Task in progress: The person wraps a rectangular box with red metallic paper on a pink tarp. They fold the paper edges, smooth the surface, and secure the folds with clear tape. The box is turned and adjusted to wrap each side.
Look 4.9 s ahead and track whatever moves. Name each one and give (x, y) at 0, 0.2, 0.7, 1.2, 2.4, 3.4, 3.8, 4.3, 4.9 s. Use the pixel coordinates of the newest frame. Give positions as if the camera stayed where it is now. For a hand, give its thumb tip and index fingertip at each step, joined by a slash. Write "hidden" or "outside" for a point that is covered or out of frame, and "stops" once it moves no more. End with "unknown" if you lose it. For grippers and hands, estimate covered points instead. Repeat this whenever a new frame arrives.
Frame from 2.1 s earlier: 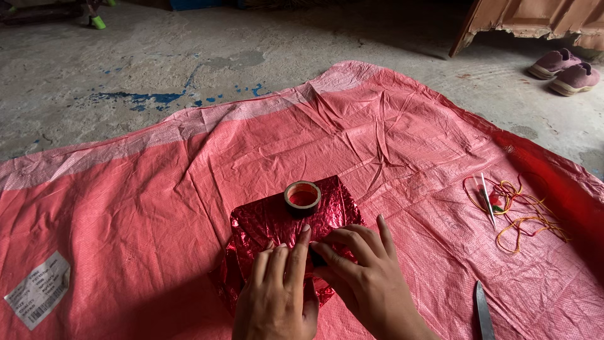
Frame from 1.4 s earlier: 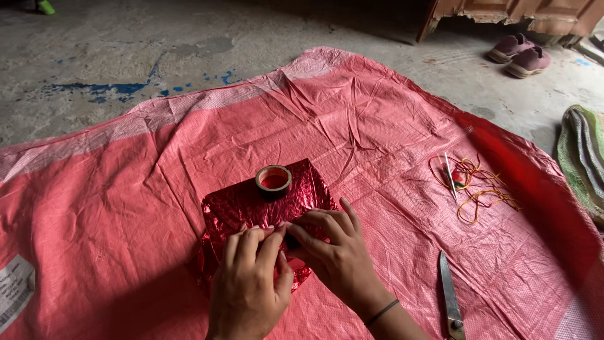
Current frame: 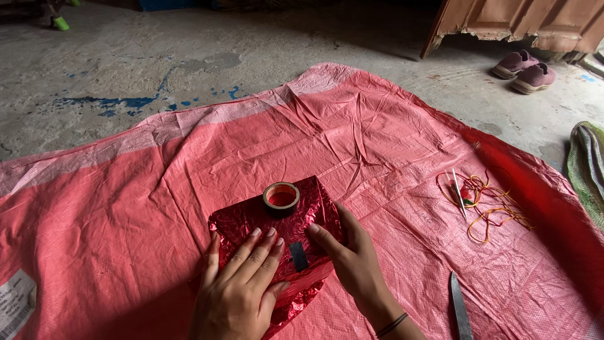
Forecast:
black tape roll with orange core: (281, 199) (281, 199) (281, 199) (281, 199) (357, 203) hidden hidden hidden hidden
left hand: (282, 286)/(278, 242) (282, 285)/(280, 241) (281, 288)/(280, 243) (235, 233)/(231, 208) (274, 245)/(250, 211) (289, 240)/(264, 187) (290, 238)/(265, 198) (287, 235)/(264, 196) (272, 233)/(257, 203)
right hand: (313, 228)/(332, 204) (321, 224)/(334, 203) (313, 213)/(327, 202) (331, 208)/(331, 195) (364, 210)/(364, 203) (304, 208)/(322, 179) (309, 207)/(309, 184) (306, 205)/(304, 186) (305, 209)/(302, 189)

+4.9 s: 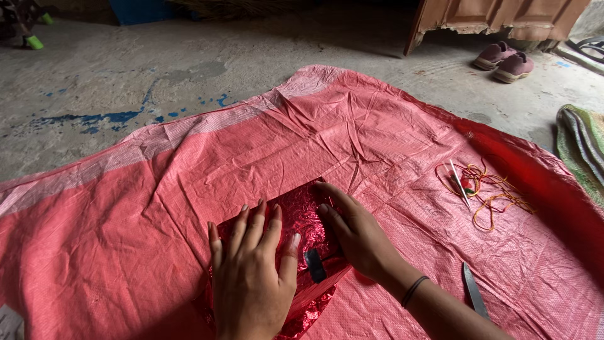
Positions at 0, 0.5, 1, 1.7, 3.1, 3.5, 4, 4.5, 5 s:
box wrapped in red metallic paper: (286, 246) (275, 253) (281, 252) (265, 249) (295, 258) (286, 262) (284, 264) (278, 264) (279, 260)
left hand: (293, 234)/(271, 205) (215, 250)/(203, 223) (223, 247)/(220, 241) (273, 302)/(237, 182) (307, 233)/(291, 213) (302, 286)/(290, 229) (311, 325)/(294, 232) (323, 260)/(293, 217) (328, 293)/(306, 228)
right hand: (324, 206)/(316, 187) (293, 261)/(292, 186) (308, 303)/(235, 206) (299, 289)/(278, 178) (342, 228)/(327, 204) (328, 274)/(305, 225) (349, 298)/(333, 229) (352, 289)/(340, 231) (350, 287)/(338, 233)

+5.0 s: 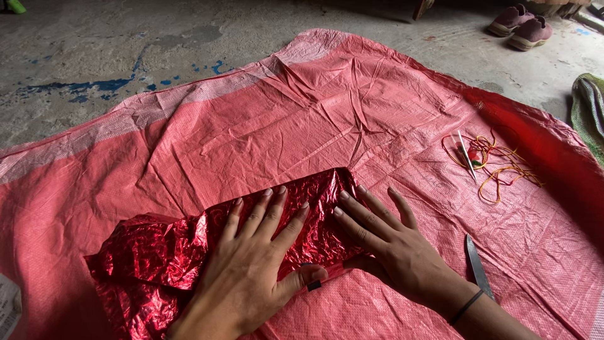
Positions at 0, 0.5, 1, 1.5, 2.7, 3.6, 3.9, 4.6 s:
left hand: (319, 274)/(299, 205) (325, 273)/(312, 199) (318, 277)/(311, 197) (298, 296)/(298, 209) (322, 291)/(302, 210) (285, 291)/(302, 213) (286, 289)/(298, 212) (259, 297)/(252, 254)
right hand: (344, 267)/(333, 210) (346, 263)/(334, 209) (339, 278)/(330, 204) (335, 298)/(308, 194) (327, 289)/(309, 200) (328, 278)/(307, 197) (331, 296)/(304, 198) (314, 311)/(257, 179)

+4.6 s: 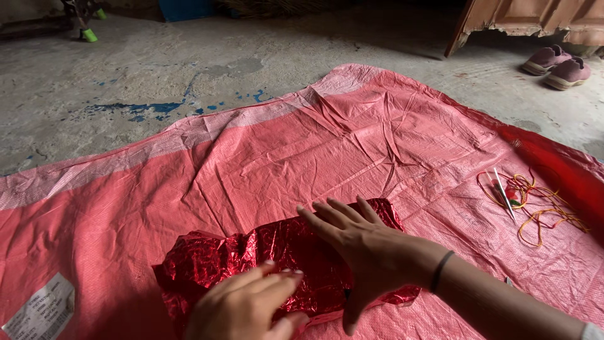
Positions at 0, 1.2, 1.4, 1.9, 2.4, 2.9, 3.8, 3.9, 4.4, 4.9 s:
box wrapped in red metallic paper: (302, 264) (300, 238) (305, 232) (335, 238) (337, 240) (340, 249) (335, 243) (332, 244) (327, 240) (332, 243)
left hand: (296, 320)/(291, 276) (173, 259)/(198, 225) (183, 248)/(212, 213) (244, 260)/(235, 212) (251, 287)/(238, 246) (298, 306)/(232, 188) (274, 222)/(267, 195) (261, 241)/(241, 207) (283, 310)/(272, 277) (285, 266)/(273, 242)
right hand: (355, 339)/(303, 205) (363, 280)/(368, 179) (367, 286)/(360, 194) (391, 288)/(370, 275) (396, 277)/(379, 265) (413, 271)/(395, 206) (322, 239)/(311, 201) (312, 221)/(308, 207) (333, 210)/(316, 174) (320, 205)/(319, 190)

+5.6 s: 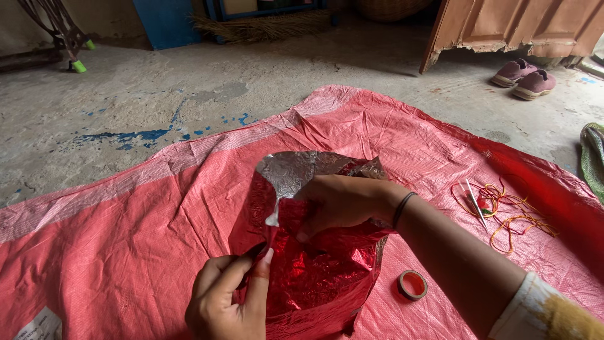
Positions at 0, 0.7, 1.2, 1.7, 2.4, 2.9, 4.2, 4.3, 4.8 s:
box wrapped in red metallic paper: (307, 255) (307, 248) (308, 247) (309, 235) (312, 238) (311, 242) (317, 252) stops
left hand: (264, 260)/(257, 248) (299, 263)/(293, 246) (309, 267)/(303, 253) (312, 281)/(309, 256) (270, 250)/(255, 201) (254, 203)/(238, 150) (299, 263)/(294, 256) (302, 262)/(299, 253) (295, 271)/(300, 264)
right hand: (301, 241)/(300, 229) (301, 202)/(294, 202) (297, 197)/(299, 196) (286, 264)/(282, 258) (292, 308)/(289, 270) (298, 302)/(286, 289) (311, 311)/(303, 290) (312, 311)/(304, 291) (317, 303)/(305, 281)

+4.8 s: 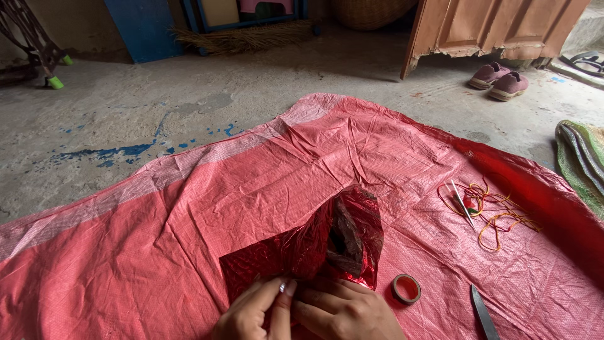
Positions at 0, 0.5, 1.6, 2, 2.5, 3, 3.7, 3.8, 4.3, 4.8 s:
box wrapped in red metallic paper: (302, 264) (300, 267) (302, 274) (298, 273) (295, 277) (305, 269) (292, 254) (293, 255) (296, 258) (294, 259)
left hand: (285, 288)/(290, 280) (290, 302)/(290, 294) (287, 320)/(287, 308) (300, 320)/(290, 307) (293, 318)/(288, 306) (268, 307)/(249, 270) (249, 287)/(226, 260) (251, 284)/(223, 261) (281, 288)/(269, 259) (283, 291)/(266, 258)
right hand: (309, 321)/(296, 299) (316, 322)/(307, 307) (374, 213)/(360, 188) (339, 285)/(333, 206) (352, 230)/(336, 214) (353, 229)/(344, 183) (371, 243)/(387, 204) (375, 254)/(398, 220) (347, 279)/(370, 255) (361, 259)/(357, 252)

